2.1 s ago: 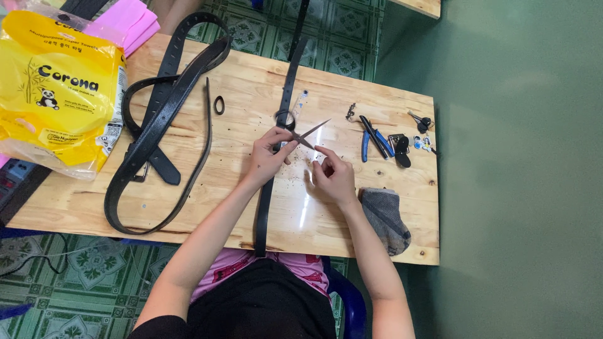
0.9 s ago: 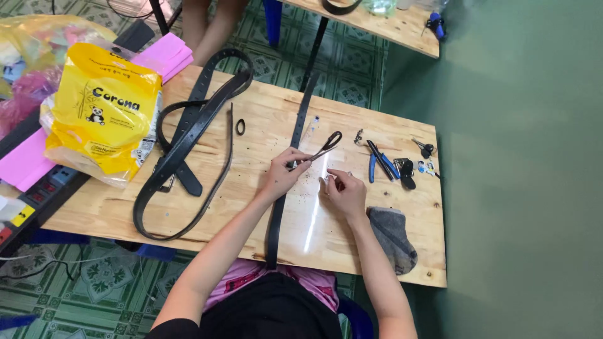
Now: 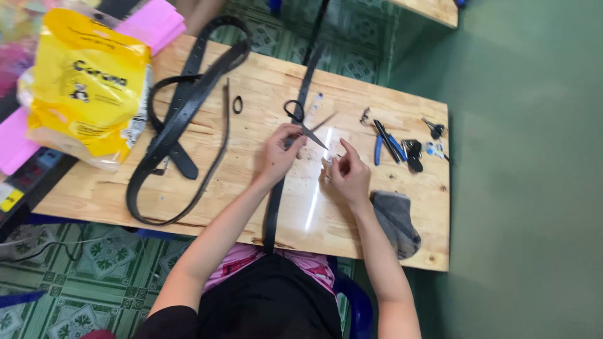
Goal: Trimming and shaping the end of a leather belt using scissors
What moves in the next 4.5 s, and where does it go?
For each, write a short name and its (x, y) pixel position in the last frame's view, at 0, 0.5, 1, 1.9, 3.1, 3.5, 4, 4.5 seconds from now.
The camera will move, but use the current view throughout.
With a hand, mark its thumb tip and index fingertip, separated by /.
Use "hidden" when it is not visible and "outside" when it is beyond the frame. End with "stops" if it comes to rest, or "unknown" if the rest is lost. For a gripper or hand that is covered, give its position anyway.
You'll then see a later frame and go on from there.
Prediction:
large black-handled scissors: (305, 131) (308, 134) (302, 132) (338, 145) (357, 146) (355, 145) (355, 132) (374, 120)
black leather belt strap: (287, 151) (287, 151) (287, 151) (287, 151) (271, 152) (273, 151) (282, 151) (283, 153)
left hand: (305, 137)/(305, 132) (306, 137)/(302, 129) (303, 137)/(297, 130) (331, 154)/(340, 148) (290, 123)/(288, 109) (290, 120)/(293, 97) (290, 114)/(287, 102) (290, 108)/(291, 102)
right hand: (334, 161)/(341, 140) (331, 161)/(336, 139) (330, 160)/(327, 154) (328, 158)/(338, 141) (352, 148)/(355, 141) (353, 146)/(350, 152) (354, 134)/(351, 143) (373, 122)/(371, 124)

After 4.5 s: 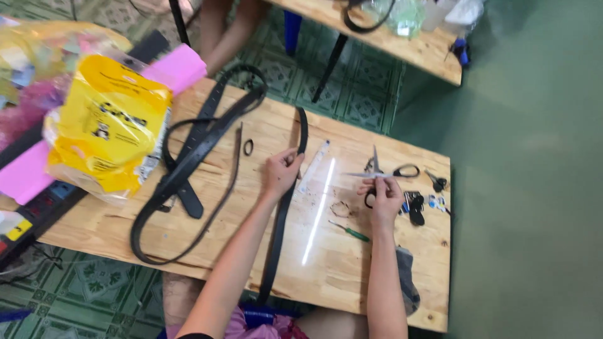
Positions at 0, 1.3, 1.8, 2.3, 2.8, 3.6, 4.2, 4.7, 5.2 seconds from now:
large black-handled scissors: (379, 175) (345, 179) (342, 181) (340, 183) (332, 183) (333, 183) (335, 185) stops
left hand: (299, 156)/(300, 150) (314, 163)/(322, 155) (311, 161)/(317, 153) (313, 169)/(314, 157) (308, 159)/(312, 157) (310, 163)/(312, 159) stops
right hand: (378, 177)/(376, 179) (347, 182)/(345, 180) (346, 185)/(343, 182) (342, 186)/(339, 184) (334, 185)/(331, 185) (335, 186)/(334, 187) (337, 186)/(336, 187) (336, 188)/(338, 189) (337, 187)/(339, 191)

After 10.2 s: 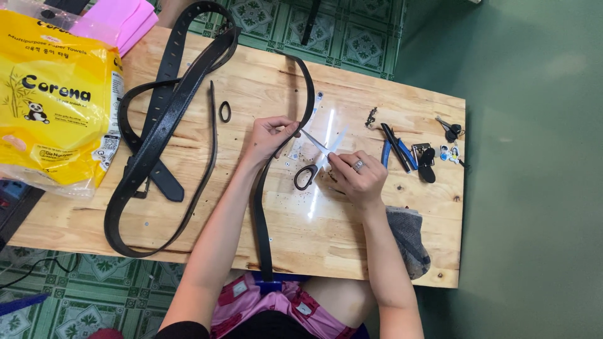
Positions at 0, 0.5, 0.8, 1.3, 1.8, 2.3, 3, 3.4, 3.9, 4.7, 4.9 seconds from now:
large black-handled scissors: (326, 154) (329, 154) (329, 154) (334, 150) (341, 149) (337, 150) (334, 147) stops
right hand: (332, 156)/(332, 156) (335, 155)/(333, 156) (334, 154)/(336, 155) (340, 152)/(339, 153) (346, 146)/(345, 150) (346, 150)/(341, 151) (342, 147)/(342, 146) (337, 150)/(339, 144) (336, 148)/(337, 145) (343, 150)/(336, 147) (344, 151)/(336, 147)

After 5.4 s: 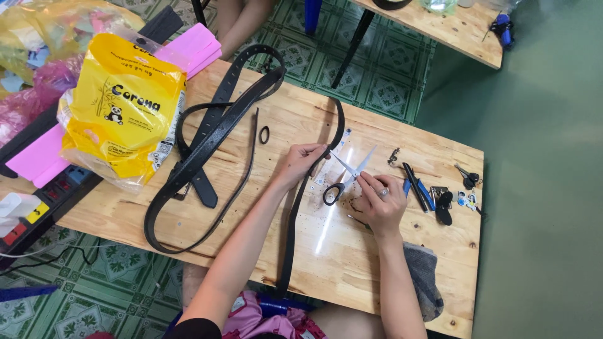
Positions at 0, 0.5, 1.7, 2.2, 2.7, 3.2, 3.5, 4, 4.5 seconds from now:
large black-handled scissors: (354, 175) (353, 177) (354, 179) (347, 176) (343, 170) (350, 167) (349, 168) (349, 168) (345, 163)
black leather belt strap: (301, 190) (300, 191) (298, 190) (293, 188) (293, 183) stops
left hand: (326, 146)/(331, 148) (327, 146)/(331, 153) (329, 148)/(330, 157) (327, 148)/(327, 159) (322, 145)/(321, 161) (323, 149)/(326, 157) (322, 149)/(325, 157) stops
right hand: (366, 182)/(358, 179) (358, 180)/(359, 178) (355, 183)/(358, 179) (348, 182)/(350, 176) (348, 174)/(347, 167) (353, 170)/(354, 181) (357, 170)/(359, 173) (353, 171)/(357, 172) (349, 169)/(349, 175)

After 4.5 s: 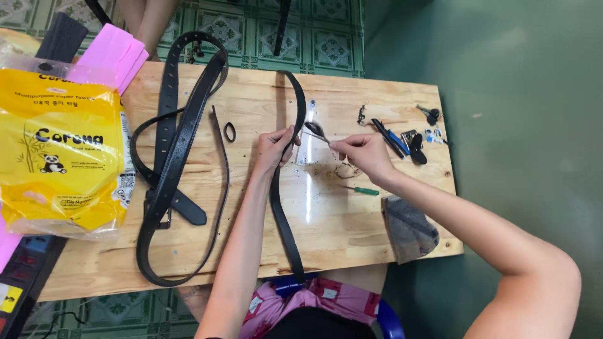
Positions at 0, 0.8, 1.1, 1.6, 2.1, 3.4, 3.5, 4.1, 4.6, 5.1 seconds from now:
left hand: (293, 126)/(299, 140) (300, 130)/(303, 142) (295, 129)/(300, 141) (291, 128)/(296, 141) (289, 130)/(295, 141) (293, 126)/(298, 137) (292, 127)/(297, 135) (290, 120)/(298, 129) stops
right hand: (332, 145)/(335, 151) (336, 145)/(337, 140) (340, 143)/(337, 144) (336, 143)/(334, 142) (331, 144)/(329, 142) (327, 150)/(327, 147) (330, 146)/(330, 140) (334, 134)/(332, 133) (327, 141)/(332, 151) (344, 171)/(332, 136)

